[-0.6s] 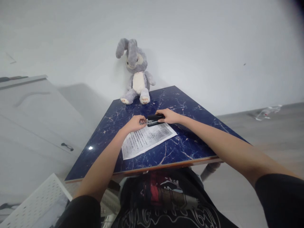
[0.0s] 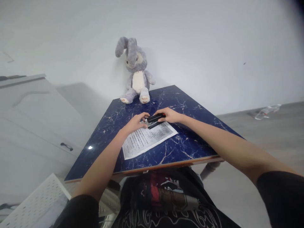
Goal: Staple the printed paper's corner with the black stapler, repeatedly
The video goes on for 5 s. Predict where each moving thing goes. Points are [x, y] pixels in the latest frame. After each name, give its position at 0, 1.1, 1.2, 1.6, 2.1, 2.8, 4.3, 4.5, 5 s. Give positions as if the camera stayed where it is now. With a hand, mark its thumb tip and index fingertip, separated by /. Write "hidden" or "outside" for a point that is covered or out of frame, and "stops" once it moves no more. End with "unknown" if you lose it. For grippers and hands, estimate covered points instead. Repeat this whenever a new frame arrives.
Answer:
black stapler: [155, 120] [176, 125] [180, 120] [180, 113] [171, 121] [152, 121] [146, 122] [144, 125] [162, 107]
printed paper sheet: [147, 138] [165, 141] [169, 139] [176, 135] [175, 137] [162, 133] [145, 134] [142, 137] [145, 129]
left hand: [147, 125]/[149, 117] [149, 122]/[148, 119] [149, 122]/[148, 119] [148, 122]/[149, 120] [149, 125]/[151, 125] [133, 114]/[136, 114] [139, 120]/[141, 119] [141, 122]/[143, 121] [137, 117]/[140, 117]
right hand: [159, 121]/[155, 117] [182, 129]/[174, 127] [188, 121]/[180, 120] [185, 113]/[180, 114] [176, 118]/[170, 121] [156, 121]/[151, 120] [149, 127]/[146, 123] [149, 130]/[146, 125] [165, 109]/[162, 107]

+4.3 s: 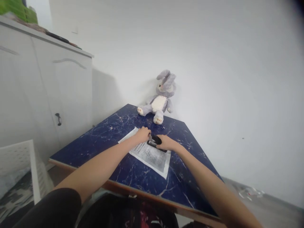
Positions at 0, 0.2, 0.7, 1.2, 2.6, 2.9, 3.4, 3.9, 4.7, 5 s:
black stapler: [155, 141] [154, 143] [175, 137] [173, 140] [172, 138] [172, 139] [169, 140] [169, 140] [169, 141] [178, 140]
printed paper sheet: [147, 152] [144, 153] [151, 147] [148, 143] [151, 152] stops
left hand: [149, 135]/[150, 135] [150, 139]/[152, 139] [149, 132]/[150, 133] [145, 129]/[146, 131] [149, 135]/[150, 136] stops
right hand: [156, 147]/[155, 142] [156, 150]/[155, 145] [177, 140]/[175, 136] [173, 144]/[170, 141] [169, 138]/[168, 136] [169, 138]/[167, 136] [167, 139]/[164, 137] [167, 140]/[164, 137] [168, 142]/[165, 137] [181, 142]/[178, 137]

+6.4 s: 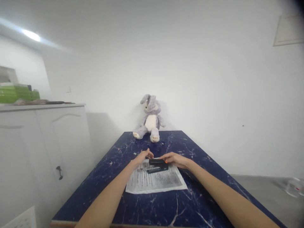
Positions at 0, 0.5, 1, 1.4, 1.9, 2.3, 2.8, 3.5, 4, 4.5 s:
black stapler: [158, 165] [159, 158] [155, 155] [161, 159] [161, 162] [161, 162] [161, 162] [161, 162] [160, 161] [159, 161]
left hand: [151, 148]/[154, 158] [143, 144]/[147, 149] [148, 150]/[150, 153] [144, 144]/[147, 145] [158, 155]/[160, 151] [159, 158]/[161, 155] [137, 153]/[139, 149] [139, 158]/[139, 156] [137, 157]/[139, 157] [147, 154]/[150, 153]
right hand: [165, 162]/[159, 161] [164, 159]/[157, 155] [164, 157]/[156, 154] [163, 163]/[161, 157] [161, 157]/[157, 154] [160, 158]/[158, 158] [177, 153]/[177, 152] [174, 155]/[171, 153] [162, 156]/[160, 154] [163, 166]/[158, 156]

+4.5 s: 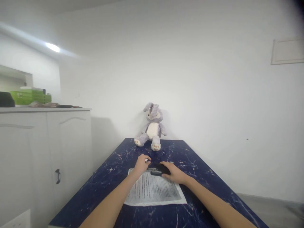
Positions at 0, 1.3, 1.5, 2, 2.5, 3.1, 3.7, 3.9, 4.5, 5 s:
black stapler: [159, 170] [162, 170] [162, 170] [161, 170] [161, 170] [162, 170] [161, 170] [160, 170] [173, 178] [183, 166]
printed paper sheet: [155, 187] [155, 187] [155, 187] [155, 187] [155, 187] [155, 187] [155, 187] [155, 187] [171, 197] [192, 180]
left hand: [148, 162]/[151, 161] [154, 173]/[154, 171] [154, 174]/[154, 171] [151, 173]/[152, 170] [151, 174]/[152, 170] [146, 174]/[151, 169] [154, 174]/[156, 167] [153, 174]/[156, 167] [154, 168]/[153, 165] [152, 169]/[153, 166]
right hand: [163, 176]/[159, 165] [163, 176]/[160, 166] [164, 176]/[160, 166] [163, 173]/[162, 168] [163, 173]/[162, 168] [164, 172]/[163, 168] [163, 172]/[161, 166] [162, 172]/[160, 166] [181, 183]/[173, 178] [188, 167]/[179, 159]

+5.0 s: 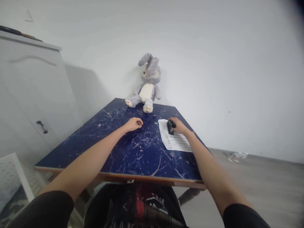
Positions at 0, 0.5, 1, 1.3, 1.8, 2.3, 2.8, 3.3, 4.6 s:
black stapler: [171, 127] [151, 128] [155, 132] [147, 134] [161, 115] [167, 118] [166, 124] [168, 131] [167, 132]
printed paper sheet: [175, 137] [156, 140] [150, 146] [141, 145] [145, 143] [139, 138] [140, 139] [140, 141] [145, 146]
left hand: [141, 127]/[142, 125] [136, 123]/[139, 122] [131, 122]/[131, 121] [138, 124]/[139, 125] [143, 130]/[143, 128] [143, 126]/[143, 125] [144, 126]/[143, 125] [142, 126]/[142, 125] [148, 130]/[147, 129]
right hand: [174, 128]/[168, 121] [155, 129]/[147, 120] [157, 135]/[158, 130] [148, 139]/[152, 134] [156, 117]/[159, 114] [165, 120]/[168, 119] [165, 127]/[165, 126] [166, 135]/[166, 132] [158, 122]/[163, 130]

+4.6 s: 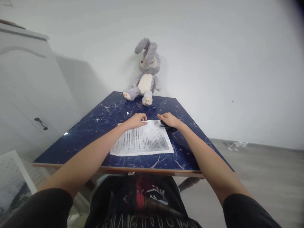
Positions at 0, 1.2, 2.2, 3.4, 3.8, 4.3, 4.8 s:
black stapler: [166, 125] [169, 120] [153, 125] [150, 117] [146, 116] [151, 123] [152, 126]
left hand: [147, 124]/[146, 122] [149, 128]/[148, 125] [147, 131]/[146, 122] [138, 106]/[143, 112] [140, 113]/[143, 112] [139, 105]/[140, 110] [150, 119]/[146, 124]
right hand: [157, 115]/[163, 123] [170, 124]/[170, 121] [159, 124]/[154, 124] [158, 118]/[151, 115] [153, 119]/[147, 118] [152, 126]/[154, 124] [152, 118]/[150, 118]

